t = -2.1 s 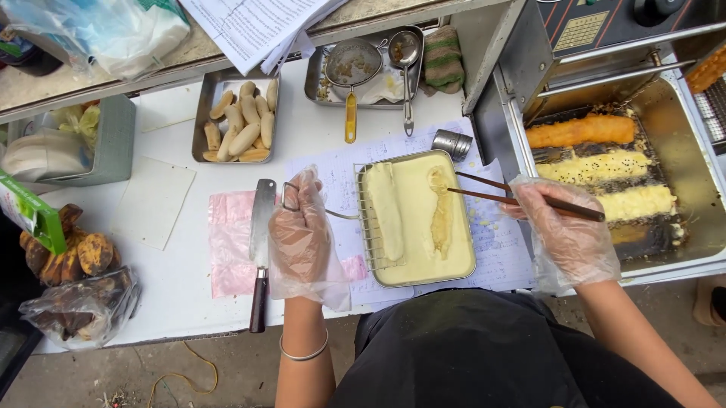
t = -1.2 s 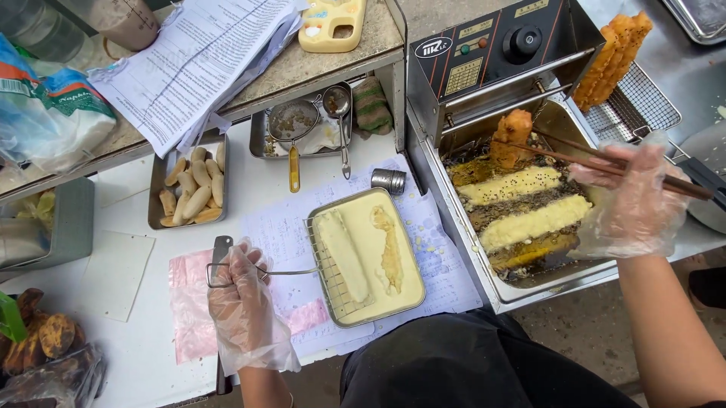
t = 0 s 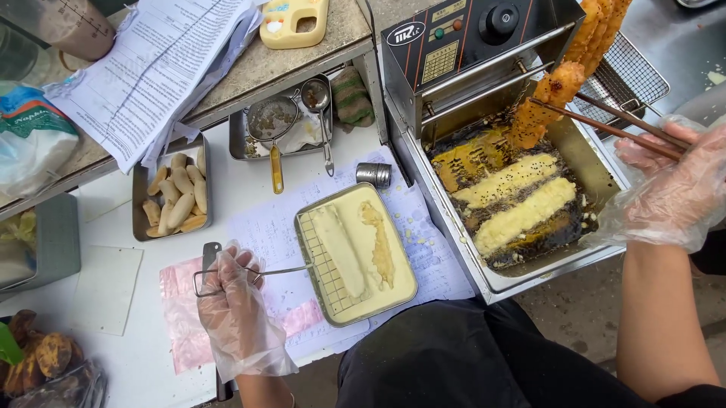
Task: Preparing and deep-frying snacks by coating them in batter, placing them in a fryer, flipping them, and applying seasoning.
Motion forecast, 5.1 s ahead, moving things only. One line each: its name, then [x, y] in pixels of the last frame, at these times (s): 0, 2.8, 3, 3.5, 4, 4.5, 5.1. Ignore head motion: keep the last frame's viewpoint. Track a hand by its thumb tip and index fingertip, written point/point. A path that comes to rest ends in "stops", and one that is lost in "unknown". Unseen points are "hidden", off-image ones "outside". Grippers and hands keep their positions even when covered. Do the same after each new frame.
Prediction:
dark wooden chopsticks: [626, 127] [660, 129] [671, 136] [676, 147] [707, 127] outside [719, 30]
wire dipping rack with handle: [311, 266] [304, 265] [306, 265] [309, 266] [321, 265] [316, 282] [317, 291]
golden fried banana fritter: [546, 105] [607, 109] [607, 108] [602, 111] [615, 97] [658, 26] [639, 42]
batter-coated flat banana: [339, 250] [330, 249] [332, 251] [336, 251] [348, 246] [342, 259] [338, 269]
left hand: [225, 258]/[236, 250] [213, 271]/[224, 257] [212, 271]/[223, 258] [212, 274]/[223, 262] [222, 277]/[233, 269] [214, 304]/[224, 298] [205, 321]/[218, 316]
right hand: [704, 132]/[671, 130] [707, 175]/[703, 169] [710, 179]/[709, 172] outside/[716, 167] outside outside outside

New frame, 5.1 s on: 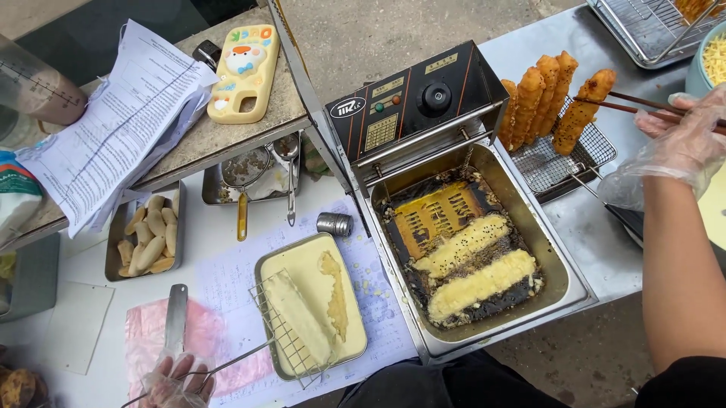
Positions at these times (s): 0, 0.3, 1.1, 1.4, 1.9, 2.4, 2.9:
dark wooden chopsticks: [647, 109] [645, 116] [506, 276] [504, 236] [484, 232] [508, 268] [496, 271]
wire dipping rack with handle: [275, 339] [271, 337] [264, 334] [257, 330] [257, 334] [254, 323] [250, 320]
golden fried banana fritter: [583, 111] [581, 117] [555, 131] stops
pale sesame battered banana: [462, 246] [462, 246] [462, 246] [449, 232] [438, 201] stops
pale sesame battered banana: [481, 284] [481, 284] [481, 284] [481, 284] [481, 284] [460, 280] [449, 246]
batter-coated flat banana: [298, 316] [298, 315] [289, 319] [281, 315] [283, 319] [279, 310] [279, 307]
left hand: [153, 371]/[170, 364] [147, 371]/[165, 356] [156, 354]/[170, 338] [140, 351]/[158, 334] [144, 351]/[164, 336] [135, 345]/[153, 329] [104, 326]/[132, 313]
right hand: [697, 81]/[672, 97] [696, 102]/[673, 111] [510, 266]/[503, 280] [486, 240]/[488, 244] [468, 246]/[466, 229] [481, 282]/[486, 278] [480, 271]/[491, 266]

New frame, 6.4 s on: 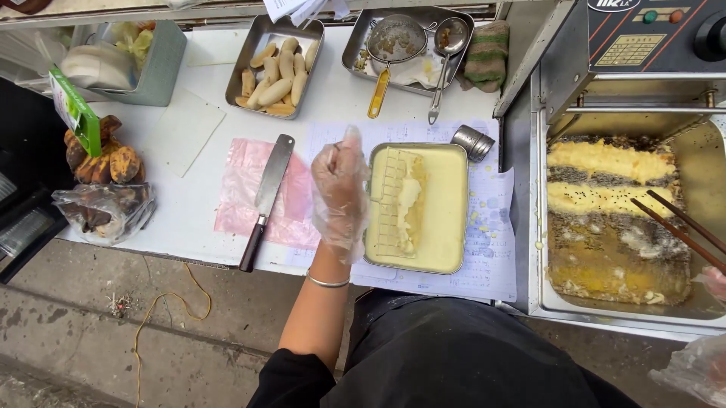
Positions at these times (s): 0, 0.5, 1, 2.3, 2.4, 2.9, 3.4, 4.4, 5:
dark wooden chopsticks: hidden hidden hidden [462, 128] [464, 121] [478, 103] [416, 174] [463, 98] [494, 103]
wire dipping rack with handle: [380, 204] [426, 197] [375, 201] [355, 193] [353, 195] [344, 132] [344, 199] [336, 195] [351, 139]
flattened banana strip: [411, 204] [411, 204] [411, 204] [437, 218] [432, 218] [432, 223] [432, 228] [433, 221] [423, 225]
small metal sesame shaker: [472, 142] [472, 142] [472, 142] [471, 140] [471, 139] [448, 130] [398, 182] [461, 124] [439, 131]
left hand: [352, 133]/[354, 164] [561, 228]/[580, 201] [374, 135]/[365, 169] [329, 145]/[334, 168] [328, 140]/[332, 165] [359, 116]/[347, 146] [341, 105]/[350, 139] [331, 108]/[338, 136] [367, 114]/[350, 149]

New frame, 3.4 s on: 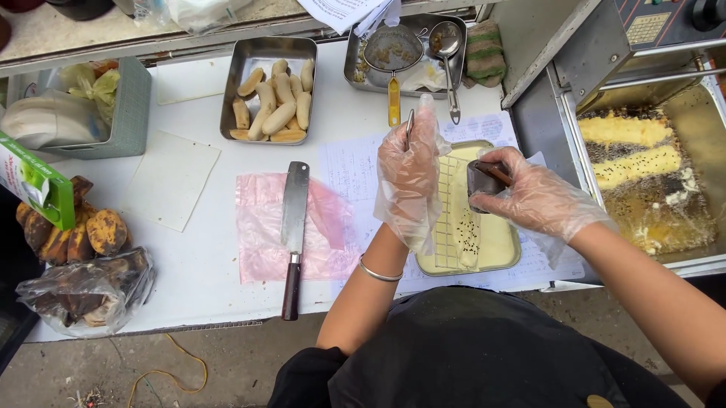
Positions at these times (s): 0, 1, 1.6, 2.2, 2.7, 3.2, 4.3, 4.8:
dark wooden chopsticks: [497, 173] [473, 97] [583, 89] outside outside outside [711, 146] outside
wire dipping rack with handle: [442, 213] [425, 211] [449, 149] [485, 184] [535, 187] [624, 158] [511, 199] [498, 197]
pale sesame battered banana: [624, 130] [624, 130] [624, 130] [624, 130] [624, 130] [624, 130] [678, 128] [702, 125]
flattened banana strip: [466, 227] [453, 210] [462, 209] [514, 188] [576, 183] [687, 153] [556, 190] [541, 188]
small metal sesame shaker: [485, 185] [479, 121] [470, 130] stops
left hand: [426, 116]/[434, 149] [402, 122]/[410, 150] [466, 120]/[447, 160] [464, 111]/[469, 142] [463, 106]/[470, 133] [534, 35]/[535, 81] [416, 125]/[428, 138] [405, 125]/[418, 136]
right hand: [471, 212]/[478, 168] [469, 119]/[489, 118] [566, 85]/[574, 121] outside outside outside [699, 155]/[693, 142] outside

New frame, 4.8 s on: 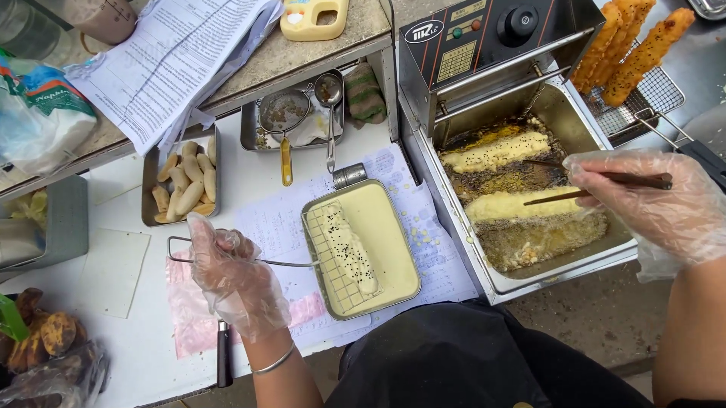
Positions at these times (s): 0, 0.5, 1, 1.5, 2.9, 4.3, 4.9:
dark wooden chopsticks: [596, 182] [606, 185] [578, 194] [683, 238] [614, 170] [294, 156] [294, 156]
wire dipping rack with handle: [318, 263] [320, 259] [336, 242] [545, 159] [436, 177] [284, 263] [303, 267]
pale sesame battered banana: [526, 204] [520, 195] [497, 170] stops
flattened banana strip: [349, 248] [351, 244] [368, 233] [586, 176] hidden hidden hidden
long metal spoon: [329, 102] [329, 102] [329, 102] [329, 102] [329, 102] [323, 110] [542, 198]
left hand: [192, 230]/[213, 233] [196, 224]/[214, 218] [168, 182]/[196, 218] [572, 23]/[520, 94] [366, 187]/[379, 205] [261, 246]/[275, 258] [259, 250]/[279, 263]
right hand: [576, 182]/[575, 167] [580, 194]/[579, 183] [566, 185]/[569, 189] [691, 217]/[683, 225] [716, 170]/[682, 173] [297, 131]/[309, 128] [666, 253]/[625, 253]

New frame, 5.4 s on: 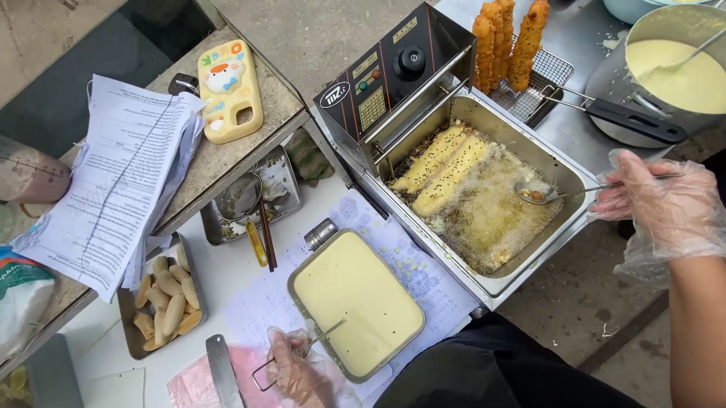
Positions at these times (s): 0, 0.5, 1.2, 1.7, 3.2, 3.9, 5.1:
long metal spoon: [547, 195] [526, 162] [489, 133] [483, 132] [553, 196] [559, 197] [568, 190]
right hand: [621, 159]/[613, 178] [591, 127]/[583, 149] [541, 92]/[531, 115] [551, 94]/[535, 120] [666, 200]/[640, 217] [704, 192]/[664, 211] outside/[686, 199]

